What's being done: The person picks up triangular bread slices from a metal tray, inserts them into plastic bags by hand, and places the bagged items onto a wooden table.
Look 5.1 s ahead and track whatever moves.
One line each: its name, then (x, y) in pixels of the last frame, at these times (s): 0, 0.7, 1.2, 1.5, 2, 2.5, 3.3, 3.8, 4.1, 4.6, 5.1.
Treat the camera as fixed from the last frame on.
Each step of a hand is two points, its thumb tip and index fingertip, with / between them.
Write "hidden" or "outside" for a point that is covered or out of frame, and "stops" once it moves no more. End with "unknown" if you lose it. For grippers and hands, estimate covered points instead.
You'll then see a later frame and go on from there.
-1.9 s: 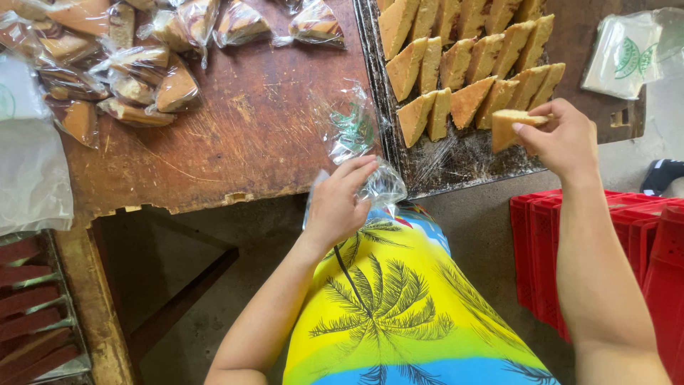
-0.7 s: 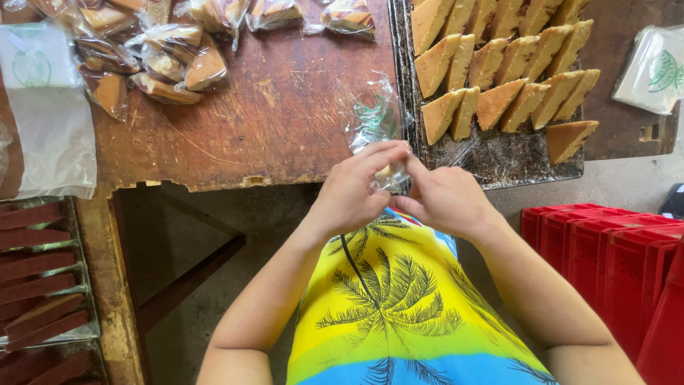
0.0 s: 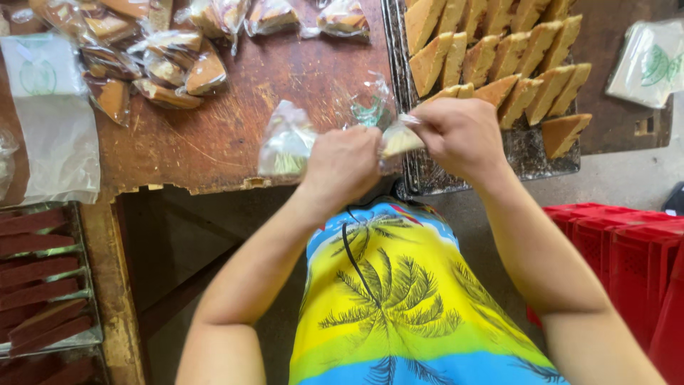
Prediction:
triangular bread slice: (400, 140) (402, 205) (389, 201) (383, 199) (385, 235) (283, 75) hidden hidden hidden hidden hidden
clear plastic bag: (398, 138) (401, 201) (372, 196) (376, 199) (381, 231) (276, 79) hidden hidden hidden hidden hidden
clear plastic bag: hidden hidden hidden hidden hidden hidden (415, 196) (391, 152) (392, 140) (404, 176) (386, 177)
bunch of clear plastic bags: (286, 142) (373, 226) (307, 180) (307, 190) (308, 210) (332, 230) (365, 197) (320, 154) (341, 163) (324, 192) (313, 211)
left hand: (383, 149)/(373, 146) (387, 184)/(385, 198) (369, 195)/(378, 166) (388, 207)/(373, 200) (372, 220)/(366, 208) (299, 201)/(298, 205) (376, 195)/(378, 187) (379, 162)/(358, 177) (397, 182)/(369, 190) (376, 195)/(393, 175) (361, 195)/(376, 156)
right hand: (412, 122)/(408, 115) (419, 199)/(414, 195) (370, 178)/(370, 183) (377, 183)/(382, 181) (374, 200)/(371, 213) (333, 219)/(329, 197) (437, 205)/(433, 185) (446, 160)/(440, 161) (405, 166)/(405, 165) (409, 186)/(409, 152) (562, 127)/(578, 121)

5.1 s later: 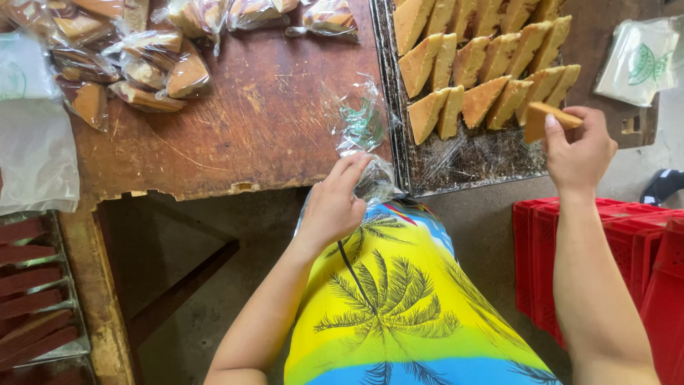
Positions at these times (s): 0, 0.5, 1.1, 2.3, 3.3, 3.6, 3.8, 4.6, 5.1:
triangular bread slice: (546, 120) (383, 180) (381, 214) (388, 232) (358, 215) (271, 90) (263, 69) stops
clear plastic bag: (377, 180) (368, 168) (381, 201) (385, 226) (356, 211) (266, 90) (257, 69) stops
clear plastic bag: hidden hidden hidden hidden hidden hidden hidden (400, 167) (365, 171)
bunch of clear plastic bags: (303, 217) (323, 174) (278, 194) hidden (271, 213) (309, 211) (341, 198) (347, 205) (360, 207)
left hand: (353, 198)/(367, 158) (363, 184)/(363, 147) (363, 210)/(354, 193) (382, 214)/(390, 189) (336, 216)/(331, 208) (258, 210)/(279, 209) (297, 167)/(310, 179) (337, 154)/(331, 174) (322, 154)/(322, 174)
right hand: (551, 123)/(567, 117) (388, 196)/(397, 173) (398, 202)/(413, 199) (376, 224)/(377, 216) (336, 188)/(340, 193) (314, 226)/(327, 195) (349, 215)/(357, 185) (459, 156)/(455, 159) (407, 168)/(397, 151)

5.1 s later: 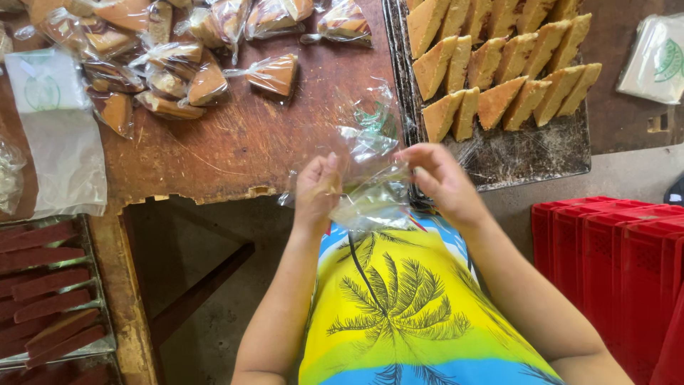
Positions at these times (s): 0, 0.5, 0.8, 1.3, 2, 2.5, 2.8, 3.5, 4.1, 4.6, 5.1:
triangular bread slice: (440, 115) (440, 115) (440, 115) (440, 115) (440, 115) (440, 115) (440, 115) (448, 117) (374, 176) (379, 120) (386, 221)
clear plastic bag: (374, 176) (386, 182) (400, 167) (413, 134) (398, 181) (383, 178) (342, 171) (397, 173) (379, 178) (382, 130) (388, 213)
bunch of clear plastic bags: (369, 212) (384, 214) (387, 211) (350, 185) (322, 203) (299, 218) (282, 229) (285, 201) (287, 177) (308, 194) (371, 232)
left hand: (332, 159)/(332, 179) (361, 160)/(357, 168) (370, 161)/(365, 173) (360, 179)/(355, 168) (382, 177)/(377, 189) (367, 189)/(367, 184) (323, 199)/(326, 167) (381, 186)/(389, 157) (366, 179)/(351, 164) (384, 180)/(384, 177) (379, 197)/(390, 207)
right hand: (416, 174)/(407, 157) (427, 188)/(409, 155) (421, 161)/(411, 159) (465, 136)/(455, 143) (430, 163)/(441, 132) (386, 187)/(387, 162) (418, 139)/(434, 105) (476, 131)/(491, 117) (396, 199)/(412, 191) (418, 183)/(413, 180) (428, 195)/(418, 200)

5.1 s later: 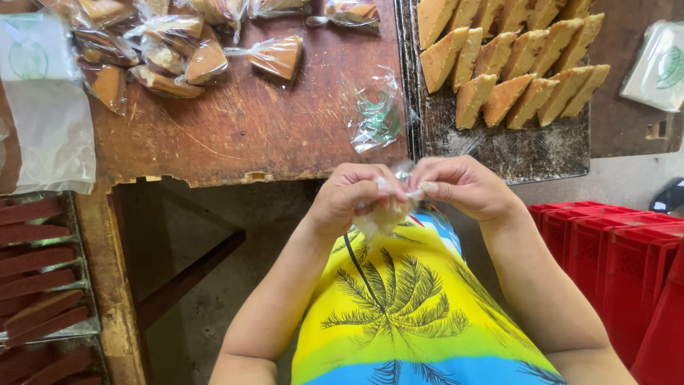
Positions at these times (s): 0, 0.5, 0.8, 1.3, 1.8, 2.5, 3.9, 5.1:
triangular bread slice: (387, 212) (387, 208) (385, 200) (382, 187) (276, 57) stops
triangular bread slice: (473, 101) (473, 101) (473, 101) (473, 101) (473, 101) (473, 101) (424, 136) (386, 120)
clear plastic bag: (389, 203) (378, 187) (375, 188) (378, 181) (271, 59) stops
clear plastic bag: hidden hidden hidden hidden (365, 169) (425, 167) (381, 165) (395, 130)
bunch of clear plastic bags: (372, 222) (319, 166) (324, 176) (333, 194) (352, 189) hidden hidden (302, 172)
left hand: (381, 187)/(392, 197) (377, 191)/(376, 152) (380, 187)/(373, 182) (356, 189)/(352, 180) (337, 149)/(335, 156) (387, 177)/(375, 185) (365, 180)/(372, 147) (383, 172)/(381, 167)
right hand: (432, 187)/(420, 191) (377, 176)/(377, 175) (381, 183)/(379, 175) (373, 155)/(372, 162) (395, 166)/(391, 173) (441, 150)/(451, 129) (437, 167)/(452, 149) (421, 156)/(418, 146)

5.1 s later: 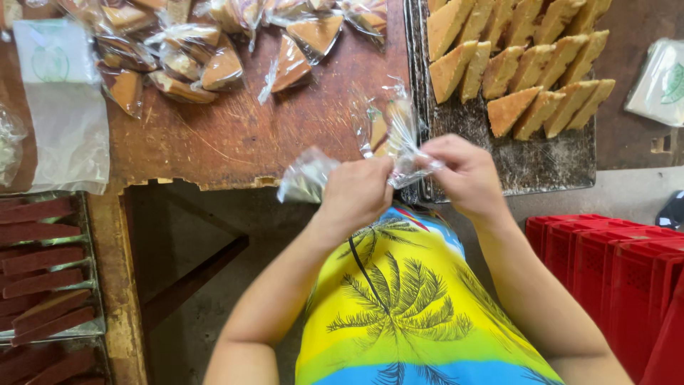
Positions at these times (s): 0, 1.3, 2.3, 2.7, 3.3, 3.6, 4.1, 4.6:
triangular bread slice: (389, 128) (390, 201) hidden hidden hidden hidden hidden hidden
triangular bread slice: (510, 110) (510, 110) (510, 110) (510, 110) (510, 110) (510, 110) (510, 110) (481, 118)
clear plastic bag: (398, 139) (387, 198) hidden hidden hidden hidden hidden hidden
clear plastic bag: hidden hidden (375, 177) (423, 169) (409, 150) (374, 168) (355, 167) (374, 182)
bunch of clear plastic bags: (306, 178) (330, 199) (379, 217) (356, 200) (320, 183) (301, 174) hidden hidden
left hand: (385, 179)/(383, 175) (384, 196)/(378, 188) (374, 164)/(368, 153) (343, 146)/(332, 165) (401, 188)/(388, 179) (350, 166)/(344, 169) (334, 188)/(340, 152) (350, 192)/(367, 161)
right hand: (423, 164)/(420, 155) (391, 188)/(386, 181) (384, 173)/(383, 174) (463, 156)/(453, 150) (400, 195)/(392, 179) (389, 205)/(390, 181) (489, 100)/(517, 71) (476, 124)/(488, 107)

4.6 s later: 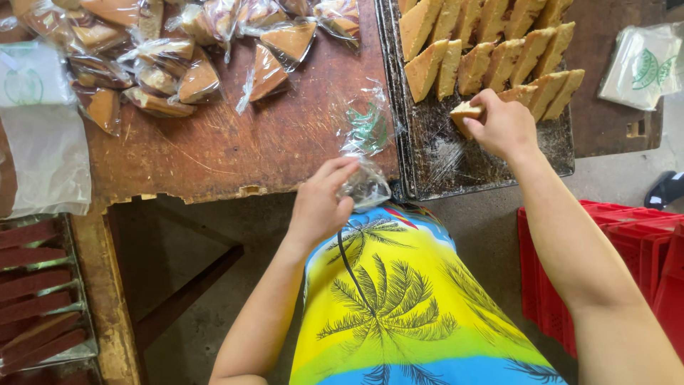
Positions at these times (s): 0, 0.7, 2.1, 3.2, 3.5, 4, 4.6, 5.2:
triangular bread slice: (466, 117) (392, 180) (402, 188) (388, 254) (330, 188) hidden hidden hidden
clear plastic bag: (366, 184) (388, 182) (393, 188) (399, 235) (362, 165) hidden hidden hidden
clear plastic bag: hidden hidden hidden hidden hidden (366, 176) (425, 182) (393, 189)
bunch of clear plastic bags: hidden hidden (371, 218) (336, 206) (326, 202) (367, 203) hidden hidden
left hand: (342, 196)/(357, 164) (394, 192)/(398, 139) (382, 172)/(384, 185) (400, 210)/(393, 202) (355, 203)/(347, 188) (345, 164)/(332, 167) (386, 187)/(378, 188) (392, 205)/(386, 202)
right hand: (465, 120)/(476, 103) (399, 196)/(403, 166) (419, 191)/(412, 191) (397, 202)/(394, 210) (361, 147)/(363, 147) (385, 163)/(382, 165) (445, 153)/(450, 140) (404, 188)/(397, 143)

